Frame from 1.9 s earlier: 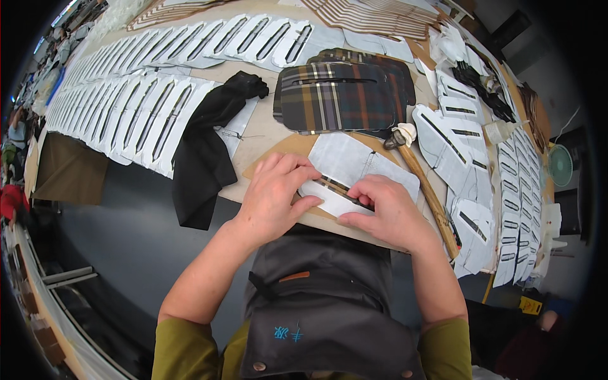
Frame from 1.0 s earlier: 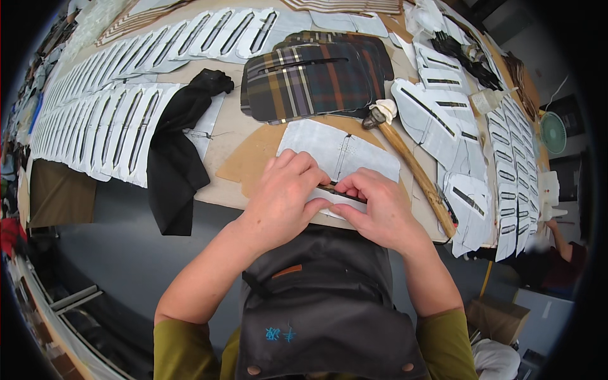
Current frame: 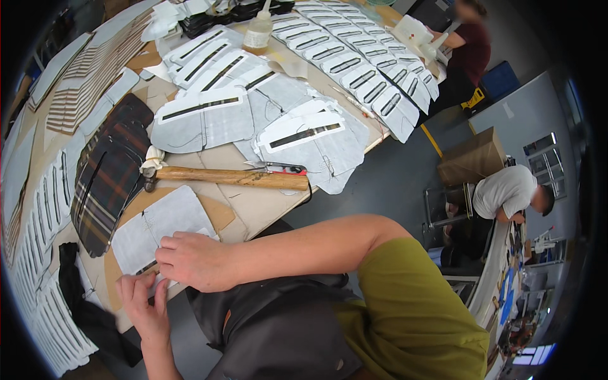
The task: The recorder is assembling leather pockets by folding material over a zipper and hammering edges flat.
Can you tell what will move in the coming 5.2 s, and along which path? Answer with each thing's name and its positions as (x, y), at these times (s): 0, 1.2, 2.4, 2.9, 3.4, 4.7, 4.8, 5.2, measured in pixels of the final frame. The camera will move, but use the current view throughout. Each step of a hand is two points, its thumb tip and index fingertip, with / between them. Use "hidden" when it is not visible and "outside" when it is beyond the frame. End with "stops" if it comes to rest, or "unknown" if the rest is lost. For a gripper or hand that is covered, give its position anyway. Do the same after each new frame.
plaid pocket panel with white backing: (166, 237) (167, 248) (171, 248) (168, 250) (165, 246) (162, 248) (161, 247) (165, 251)
wooden-handled hammer: (220, 176) (220, 176) (220, 176) (220, 176) (220, 176) (220, 176) (220, 176) (225, 159)
left hand: (165, 285)/(153, 281) (195, 275)/(178, 263) (209, 275)/(206, 257) (182, 287)/(176, 278) (188, 285)/(180, 280) (166, 294)/(154, 283) stops
right hand: (184, 277)/(174, 273) (206, 253)/(189, 254) (233, 248)/(206, 247) (224, 246)/(201, 234) (200, 263)/(175, 269) (178, 275)/(151, 278) (182, 273)/(153, 274) (246, 167)/(239, 151)

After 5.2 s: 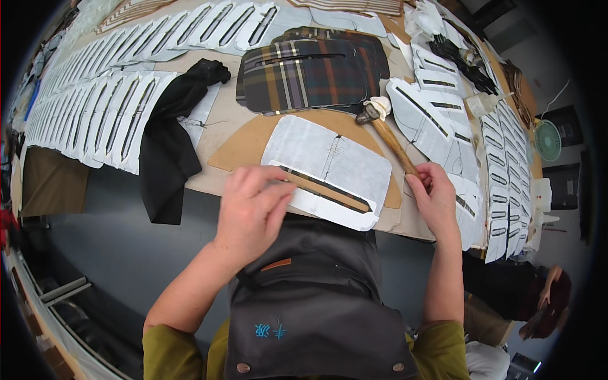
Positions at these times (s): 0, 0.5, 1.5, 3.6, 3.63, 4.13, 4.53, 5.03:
plaid pocket panel with white backing: (325, 172) (323, 173) (326, 166) (350, 64) (358, 67) (367, 65) (347, 64) (338, 75)
wooden-handled hammer: (403, 159) (420, 160) (372, 202) (423, 191) stops
left hand: (282, 196)/(288, 184) (304, 206)/(300, 193) (306, 203)/(306, 176) (321, 70)/(323, 67) (314, 67)/(315, 64) (284, 61)/(280, 66) (283, 51)/(278, 63) (288, 52)/(283, 62)
right hand: (414, 180)/(420, 166) (427, 194)/(415, 188) (392, 213)/(393, 226) (321, 111)/(331, 105) (315, 109)/(325, 103) (292, 116)/(294, 113) (285, 113)/(293, 100) (310, 117)/(313, 110)

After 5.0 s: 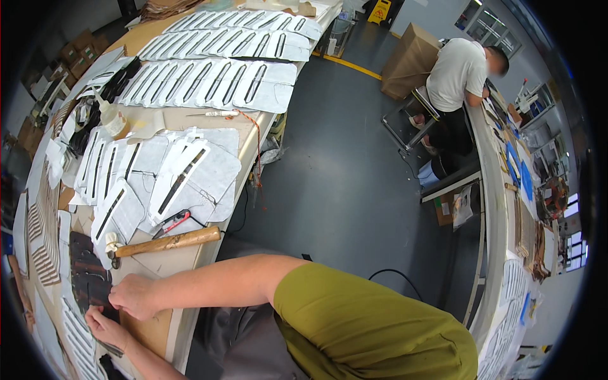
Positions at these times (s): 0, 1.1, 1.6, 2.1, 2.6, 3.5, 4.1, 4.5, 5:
plaid pocket panel with white backing: (95, 294) (104, 309) stops
wooden-handled hammer: (163, 244) (163, 244) (163, 244) (163, 244) (163, 244) (168, 164) (160, 186) (114, 263) (114, 263)
plaid pocket panel with white backing: (118, 213) (118, 213) (118, 213) (118, 213) (118, 213) (119, 223) (59, 330) (154, 338) (160, 334)
left hand: (91, 310)/(98, 311) (118, 313)/(120, 316) (221, 328)/(212, 323) (244, 331)/(232, 329) (243, 319)/(241, 317) (138, 240)/(128, 218) (86, 364)/(73, 352) (198, 339)/(180, 329) (184, 330)/(169, 325)
right hand: (128, 312)/(123, 309) (231, 286)/(220, 277) (265, 282)/(248, 271) (283, 274)/(276, 269) (223, 253)/(218, 245) (215, 189)/(199, 170) (213, 179)/(195, 164) (145, 298)/(133, 294) (155, 316)/(153, 305)

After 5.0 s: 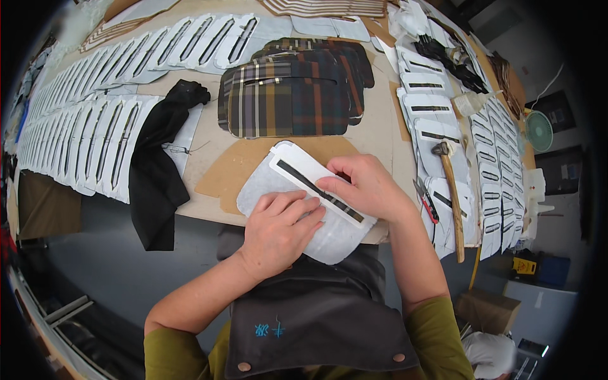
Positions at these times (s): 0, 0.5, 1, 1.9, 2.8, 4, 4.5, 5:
plaid pocket panel with white backing: (308, 201) (307, 203) (290, 197) (285, 196) (291, 198) (328, 202) (327, 201) (322, 207)
left hand: (315, 227)/(323, 211) (322, 220)/(330, 201) (328, 217)/(330, 212) (325, 216)/(322, 210) (326, 208)/(321, 202) (287, 185)/(290, 156) (282, 186)/(283, 154) (282, 184)/(283, 159)
right hand: (322, 186)/(331, 180) (339, 178)/(345, 187) (334, 162)/(340, 161) (351, 211)/(347, 212) (357, 216)/(349, 203) (302, 195)/(308, 192) (409, 118)/(409, 115) (296, 202)/(309, 195)

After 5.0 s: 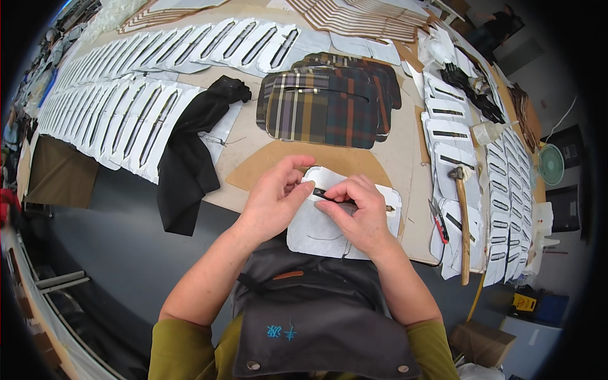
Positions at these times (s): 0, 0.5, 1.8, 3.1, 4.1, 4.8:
plaid pocket panel with white backing: (343, 214) (339, 213) (330, 211) (324, 212) (317, 211) (319, 212)
left hand: (309, 187)/(312, 165) (290, 170)/(308, 154) (284, 193)/(301, 173) (315, 208)/(324, 194) (328, 224)/(336, 193) (324, 224)/(331, 206)
right hand: (319, 206)/(332, 202) (316, 206)/(323, 201) (323, 191)/(330, 192) (344, 213)/(339, 205) (347, 219)/(339, 207) (371, 236)/(363, 223)

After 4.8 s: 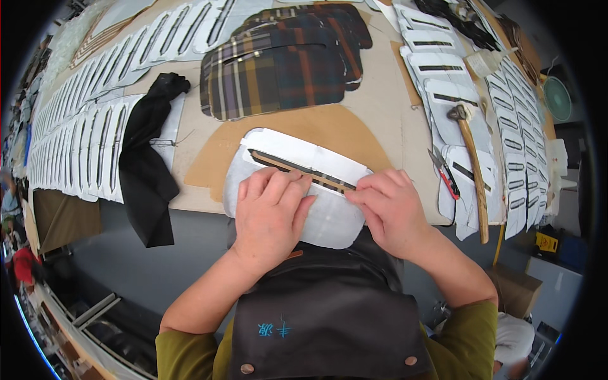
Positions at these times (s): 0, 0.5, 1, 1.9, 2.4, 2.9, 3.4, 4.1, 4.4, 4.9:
plaid pocket panel with white backing: (297, 188) (303, 188) (304, 187) (306, 186) (315, 123) (313, 148) stops
left hand: (308, 201)/(309, 179) (303, 199)/(306, 180) (283, 198)/(281, 187) (269, 191)/(261, 174) (278, 192)/(274, 164) (272, 187)/(264, 162) (277, 191)/(272, 169) (297, 195)/(296, 177) (297, 193)/(293, 178) (292, 201)/(285, 184)
right hand: (364, 205)/(351, 192) (368, 208)/(355, 195) (343, 181)/(333, 156) (290, 137)/(291, 111) (372, 132)/(368, 120) (306, 186)/(308, 172) (295, 180)/(286, 173) (321, 187)/(317, 177) (325, 183)/(313, 178) (325, 193)/(304, 182)

